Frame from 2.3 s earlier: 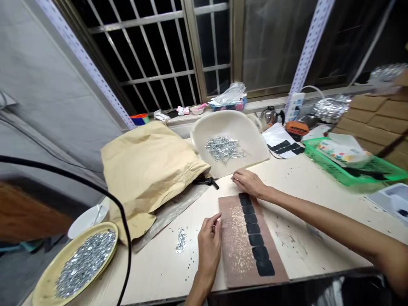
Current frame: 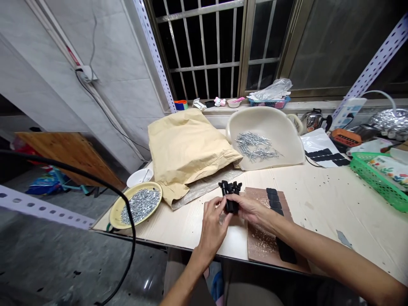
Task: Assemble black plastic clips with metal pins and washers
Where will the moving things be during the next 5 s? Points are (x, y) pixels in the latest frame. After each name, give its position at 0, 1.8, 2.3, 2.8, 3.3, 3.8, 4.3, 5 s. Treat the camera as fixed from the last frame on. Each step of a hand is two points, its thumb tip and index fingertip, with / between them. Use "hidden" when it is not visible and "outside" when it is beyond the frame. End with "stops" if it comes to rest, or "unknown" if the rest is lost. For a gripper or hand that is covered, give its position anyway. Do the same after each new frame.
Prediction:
bunch of black plastic clips: (231, 196) (194, 187) (193, 192) (193, 196) (214, 190) (217, 188) (221, 189) (231, 194)
left hand: (229, 211)/(227, 196) (200, 175)/(198, 176) (203, 184)/(201, 183) (203, 189)/(201, 189) (226, 185)/(223, 183) (233, 187)/(227, 184) (237, 190)/(232, 188) (233, 197)/(233, 193)

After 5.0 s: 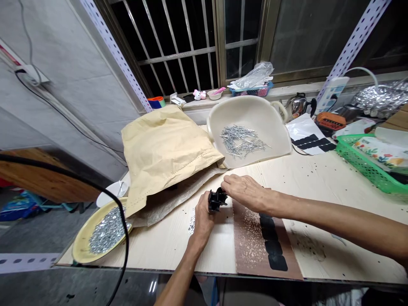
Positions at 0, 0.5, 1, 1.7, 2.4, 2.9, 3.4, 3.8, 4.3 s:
bunch of black plastic clips: (217, 200) (186, 225) (163, 226) (196, 206) (211, 202) (206, 206) (201, 192) (207, 192) (203, 190)
left hand: (216, 205)/(216, 200) (201, 222)/(198, 218) (180, 218)/(178, 216) (213, 208)/(208, 200) (227, 204)/(216, 197) (220, 197)/(212, 192) (212, 195)/(207, 191) (218, 196)/(213, 188) (217, 193)/(214, 189)
right hand: (230, 189)/(229, 194) (204, 185)/(202, 187) unknown

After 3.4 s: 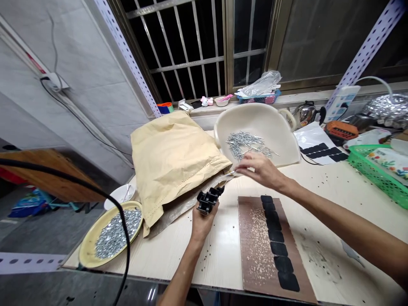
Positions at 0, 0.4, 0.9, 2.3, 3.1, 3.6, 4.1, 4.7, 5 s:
bunch of black plastic clips: (208, 200) (214, 201) (210, 198) (213, 200) (225, 198) (227, 201) (211, 194) (226, 195) (228, 197)
left hand: (219, 203)/(214, 199) (226, 205)/(220, 197) (225, 202)/(221, 197) (227, 204)/(224, 200) (230, 206)/(226, 195) (234, 205)/(229, 195) (226, 196)/(223, 192) (235, 200)/(231, 192) (237, 203)/(233, 196)
right hand: (238, 169)/(235, 169) (235, 180)/(230, 172) (243, 163)/(246, 164) (252, 157)/(251, 159) (231, 188)/(227, 189) (231, 185)/(224, 182) (248, 156)/(247, 159) (239, 187)/(233, 190) (239, 190)/(236, 195)

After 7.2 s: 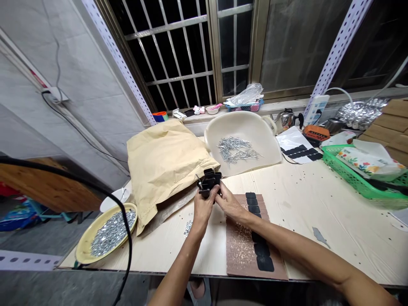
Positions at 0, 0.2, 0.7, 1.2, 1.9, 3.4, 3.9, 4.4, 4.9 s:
bunch of black plastic clips: (209, 183) (209, 183) (209, 185) (213, 186) (191, 179) hidden (218, 190) stops
black plastic clip with metal pin: hidden hidden hidden hidden hidden (262, 191) (262, 255) (246, 211) (232, 213)
left hand: (216, 186)/(215, 183) (211, 184)/(212, 180) (210, 180)/(211, 177) (214, 183)/(216, 181) (205, 181)/(197, 177) unknown
right hand: (211, 192)/(207, 179) (212, 188)/(209, 183) (213, 188)/(210, 184) (211, 194)/(209, 190) (221, 188)/(218, 178) (257, 189)/(253, 185) (242, 207)/(236, 207) (238, 208)/(236, 202) (224, 214)/(219, 212)

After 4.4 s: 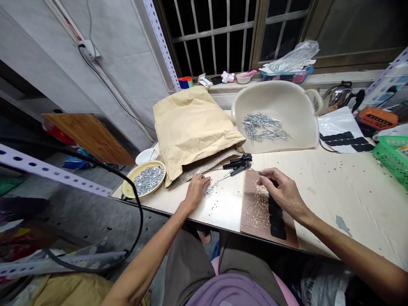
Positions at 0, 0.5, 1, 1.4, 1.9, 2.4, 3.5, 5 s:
black plastic clip with metal pin: (272, 182) (255, 183) (278, 188) (282, 189) (283, 193) (314, 189) (304, 176) (368, 212)
left hand: (209, 181)/(212, 180) (219, 176)/(219, 177) (238, 178)/(238, 178) (245, 178)/(243, 177) (251, 178)/(249, 178) (271, 182)/(266, 176) (260, 182)/(257, 174) (216, 180)/(217, 178)
right hand: (263, 178)/(260, 173) (247, 181)/(241, 179) (252, 181)/(249, 181) (256, 181)/(256, 182) (260, 183)/(258, 182) (290, 180)/(286, 180) (284, 174)/(282, 177) (232, 165)/(229, 167)

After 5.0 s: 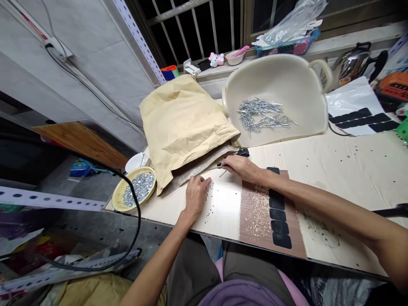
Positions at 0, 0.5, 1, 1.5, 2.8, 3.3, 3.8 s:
black plastic clip with metal pin: (228, 164) (246, 171) (259, 187) (289, 190) (329, 173) (326, 202) (331, 175)
left hand: (210, 184)/(212, 181) (208, 184)/(210, 182) (221, 179)/(222, 178) (236, 179)/(236, 178) (263, 188)/(256, 176) unknown
right hand: (225, 167)/(223, 169) (238, 171)/(233, 169) (238, 185)/(234, 182) (251, 183)/(247, 182) (292, 178)/(289, 179) (291, 198)/(289, 204) (293, 179)/(288, 179)

